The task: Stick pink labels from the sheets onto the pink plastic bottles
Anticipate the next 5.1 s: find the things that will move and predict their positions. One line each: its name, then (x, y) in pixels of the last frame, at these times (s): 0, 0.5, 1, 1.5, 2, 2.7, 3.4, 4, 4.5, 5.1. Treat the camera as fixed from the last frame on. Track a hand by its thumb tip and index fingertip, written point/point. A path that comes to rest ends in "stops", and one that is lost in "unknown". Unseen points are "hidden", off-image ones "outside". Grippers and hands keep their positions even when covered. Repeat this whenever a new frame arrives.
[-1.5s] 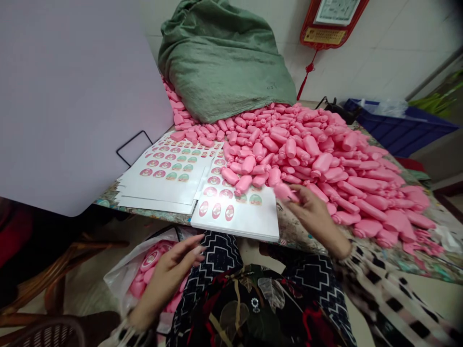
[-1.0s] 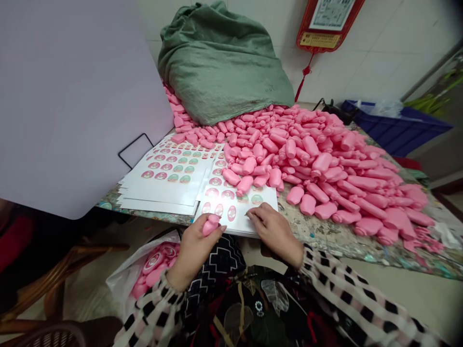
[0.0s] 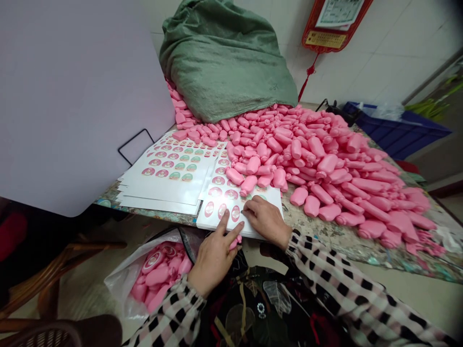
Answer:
pink plastic bottle: (234, 243) (235, 243) (235, 243) (227, 240) (250, 224) (250, 223) (250, 222) (247, 238) (159, 280) hidden
pink oval label: (235, 213) (235, 213) (236, 207) (251, 215) (251, 222) (249, 222) (247, 221) (243, 237) (157, 280) hidden
small thin label-peeling tool: (245, 211) hidden hidden hidden (275, 220) (271, 219) (269, 209) (266, 215) hidden hidden
left hand: (237, 246)/(244, 224) (238, 246)/(245, 222) (238, 246)/(245, 222) (223, 217)/(238, 217) (243, 197)/(259, 202) (242, 196)/(259, 202) (246, 201)/(255, 208) (242, 212)/(260, 227) (163, 264)/(166, 269) (199, 258)/(200, 245)
right hand: (245, 211)/(245, 213) (242, 211)/(246, 214) (241, 205)/(246, 207) (260, 213)/(266, 217) (263, 218)/(269, 225) (258, 220)/(263, 224) (259, 220)/(267, 208) (259, 215)/(260, 215) (297, 195)/(302, 191) (289, 191)/(291, 187)

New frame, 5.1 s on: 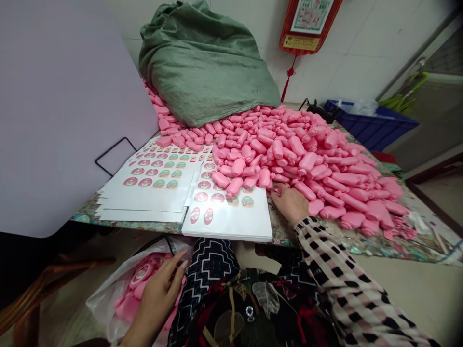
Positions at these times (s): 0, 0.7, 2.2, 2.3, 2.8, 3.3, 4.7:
pink plastic bottle: hidden hidden (199, 242) (204, 245) (213, 250) (213, 251) (215, 247)
left hand: (186, 266)/(188, 253) (214, 263)/(220, 249) (207, 243)/(209, 226) (210, 245)/(212, 227) (212, 253)/(220, 229) (210, 251)/(220, 227) (213, 248)/(219, 224)
right hand: (274, 191)/(277, 186) (278, 191)/(283, 185) (224, 214)/(223, 215) (220, 212)/(221, 213) (219, 211)/(221, 213) (217, 213)/(219, 215) (215, 214)/(220, 216)

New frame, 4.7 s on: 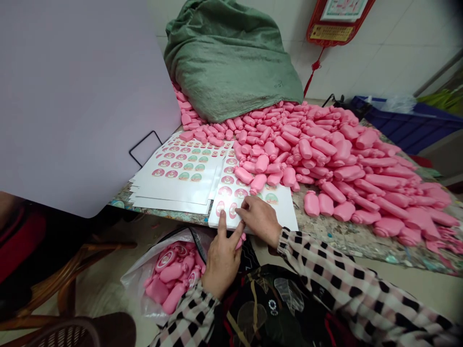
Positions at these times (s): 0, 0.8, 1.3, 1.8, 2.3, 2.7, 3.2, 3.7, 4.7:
pink plastic bottle: (240, 240) (239, 242) (228, 232) (242, 221) (243, 220) (244, 227) (256, 233) (188, 265) hidden
pink plastic bottle: (311, 202) (311, 202) (311, 202) (311, 202) (311, 202) (311, 202) (311, 202) (312, 201) (223, 244)
pink oval label: (233, 209) (234, 203) (242, 215) (244, 220) (244, 219) (246, 230) (255, 229) (191, 270) hidden
small thin label-peeling tool: hidden hidden hidden hidden hidden (261, 221) (257, 209) (251, 211) (238, 215)
left hand: (238, 241)/(244, 218) (238, 241)/(245, 220) (219, 210)/(236, 212) (234, 197)/(253, 199) (234, 196)/(254, 199) (249, 210)/(247, 208) (269, 242)/(261, 220) (199, 251)/(199, 246) (226, 226)/(229, 224)
right hand: (240, 208)/(244, 211) (239, 201)/(244, 203) (250, 212)/(258, 215) (253, 218)/(258, 220) (252, 217)/(258, 220) (255, 220)/(257, 222) (247, 220)/(253, 207) (306, 202)/(307, 195) (239, 217)/(235, 214)

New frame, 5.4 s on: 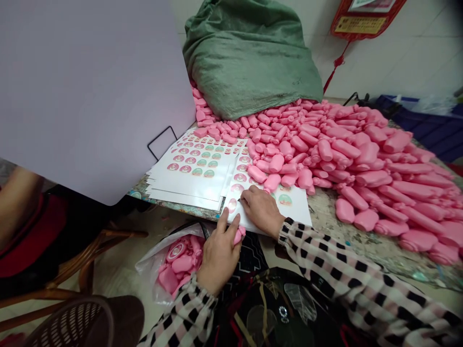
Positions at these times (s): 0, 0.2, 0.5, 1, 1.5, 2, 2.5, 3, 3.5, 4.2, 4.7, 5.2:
pink plastic bottle: (238, 235) (238, 235) (238, 235) (239, 236) (238, 236) (240, 236) (240, 237) (240, 238) (221, 248) (265, 230) stops
pink oval label: (231, 205) (231, 205) (231, 205) (231, 205) (231, 205) (231, 205) (232, 205) (231, 205) (251, 207) (258, 225) stops
small thin label-peeling tool: (241, 200) (240, 201) (243, 198) (241, 202) (240, 202) (240, 206) hidden hidden hidden (287, 224) stops
left hand: (238, 235)/(240, 215) (237, 237)/(240, 216) (236, 239)/(241, 216) (236, 239)/(241, 216) (236, 239)/(241, 216) (237, 239)/(242, 215) (238, 239)/(242, 214) (239, 239)/(242, 215) (231, 240)/(225, 221) (252, 202)/(270, 206) stops
right hand: (243, 199)/(245, 200) (242, 200)/(244, 202) (244, 197)/(244, 198) (242, 200)/(243, 203) (242, 199)/(244, 202) (242, 206)/(241, 208) (237, 204)/(242, 207) (235, 199)/(239, 200) (257, 208)/(265, 210) (271, 229)/(276, 230) stops

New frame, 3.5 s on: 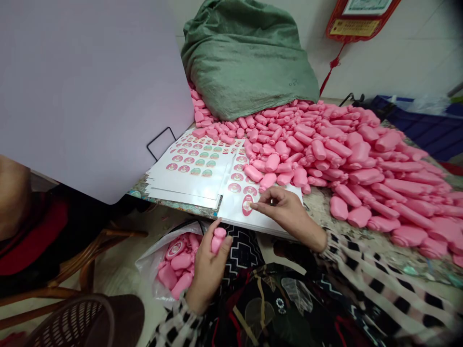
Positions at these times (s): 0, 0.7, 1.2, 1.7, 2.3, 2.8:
pink plastic bottle: (218, 241) (253, 222) (253, 222) (253, 223) (260, 228) (259, 222)
pink oval label: (247, 204) (255, 221) (255, 222) (255, 223) (261, 231) (258, 222)
left hand: (228, 235)/(222, 218) (248, 199)/(265, 203) (247, 198)/(265, 203) (248, 198)/(266, 203) (270, 215)/(268, 215) (256, 205)/(265, 208)
right hand: (252, 204)/(261, 207) (265, 224)/(270, 225) (265, 224)/(268, 225) (264, 223)/(270, 226) (269, 226)/(275, 229) (271, 216)/(277, 209)

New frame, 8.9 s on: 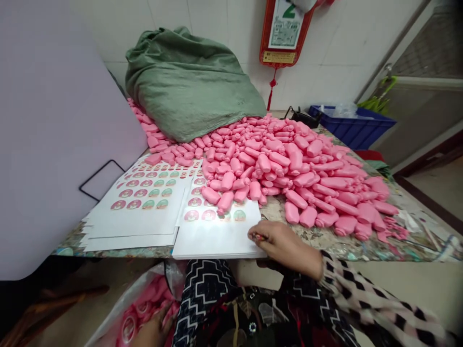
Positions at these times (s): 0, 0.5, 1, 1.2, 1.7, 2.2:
small thin label-peeling tool: (257, 237) (218, 212) (238, 254) stops
left hand: (172, 315)/(179, 303) (167, 310)/(172, 295) (190, 284)/(196, 272) (172, 275)/(177, 266) (171, 269)/(173, 247) (167, 271)/(167, 251)
right hand: (255, 238)/(247, 240) (226, 212)/(220, 208) (233, 257)/(230, 234) (233, 259)/(230, 238) (234, 257)/(230, 237) (236, 254)/(230, 238)

